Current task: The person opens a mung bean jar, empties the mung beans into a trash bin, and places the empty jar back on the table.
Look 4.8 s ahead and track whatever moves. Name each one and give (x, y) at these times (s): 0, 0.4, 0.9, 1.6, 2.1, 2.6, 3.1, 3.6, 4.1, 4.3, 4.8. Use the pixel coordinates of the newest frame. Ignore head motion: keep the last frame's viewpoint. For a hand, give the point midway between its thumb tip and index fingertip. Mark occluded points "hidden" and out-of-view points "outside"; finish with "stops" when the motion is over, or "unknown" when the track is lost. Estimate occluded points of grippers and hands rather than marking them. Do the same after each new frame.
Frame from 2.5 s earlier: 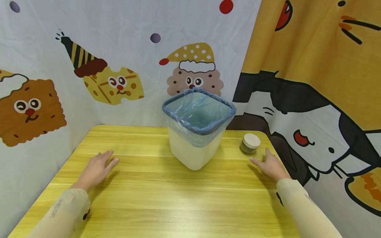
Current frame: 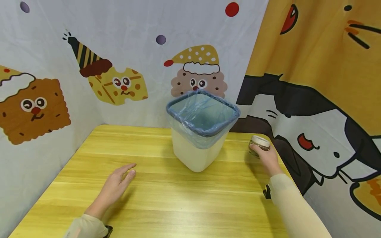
clear mung bean jar: (258, 147) (261, 149) (256, 149) (243, 155) (231, 163) (223, 167) (216, 171) (209, 170) (200, 172) (198, 172) (198, 174)
round white jar lid: (261, 141) (263, 140) (259, 140) (244, 146) (230, 153) (222, 157) (215, 161) (208, 160) (198, 162) (197, 162) (195, 164)
left hand: (134, 168) (137, 168) (139, 168) (146, 169) (148, 170) (150, 171) (156, 171) (165, 170) (175, 168) (178, 167) (188, 166)
right hand: (260, 143) (261, 142) (254, 144) (240, 151) (228, 160) (220, 165) (213, 170) (207, 168) (198, 169) (196, 170) (194, 173)

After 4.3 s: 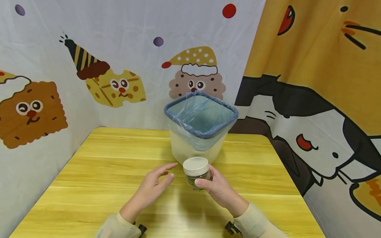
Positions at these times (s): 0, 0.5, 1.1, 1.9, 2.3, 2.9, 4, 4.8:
left hand: (177, 170) (186, 169) (196, 166) (199, 166) (198, 166) (199, 169) (199, 168) (197, 164)
right hand: (194, 172) (192, 176) (193, 179) (193, 178) (195, 176) (193, 180) unknown

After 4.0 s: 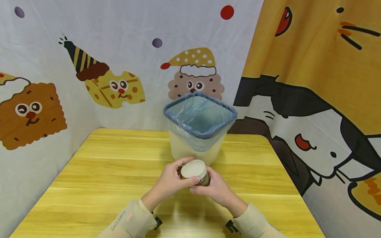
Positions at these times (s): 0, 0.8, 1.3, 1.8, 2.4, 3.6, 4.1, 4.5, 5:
clear mung bean jar: hidden (197, 174) (197, 171) (197, 176) (197, 173) (217, 166) (232, 165) (232, 165) (238, 164)
round white jar lid: (193, 169) (191, 165) (190, 163) (193, 165) (190, 163) (166, 165) (137, 167) (139, 170) (140, 171)
left hand: (198, 168) (196, 164) (194, 161) (196, 165) (194, 161) (169, 163) (140, 166) (140, 169) (140, 171)

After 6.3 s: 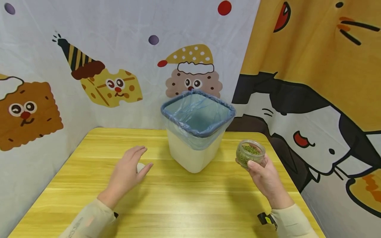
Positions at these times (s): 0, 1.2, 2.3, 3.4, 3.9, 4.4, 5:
clear mung bean jar: (250, 154) (242, 95) (226, 92) (224, 91) stops
left hand: (149, 157) (189, 135) stops
right hand: (249, 152) (241, 93) (225, 93) (222, 92) (222, 91) (223, 89) (223, 88)

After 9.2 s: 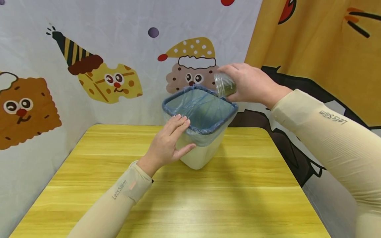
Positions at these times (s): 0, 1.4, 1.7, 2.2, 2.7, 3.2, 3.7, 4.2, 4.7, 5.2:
clear mung bean jar: (225, 84) (222, 85) (220, 85) (215, 89) (215, 90) (215, 92) (215, 94) (260, 106) (247, 166) (242, 172)
left hand: (193, 134) (192, 134) (192, 134) (193, 134) (193, 135) (192, 134) (192, 134) (192, 135) (193, 136) (183, 140)
right hand: (224, 85) (222, 85) (221, 85) (215, 87) (204, 96) (197, 114) (212, 89) (259, 106) (245, 164) (240, 172)

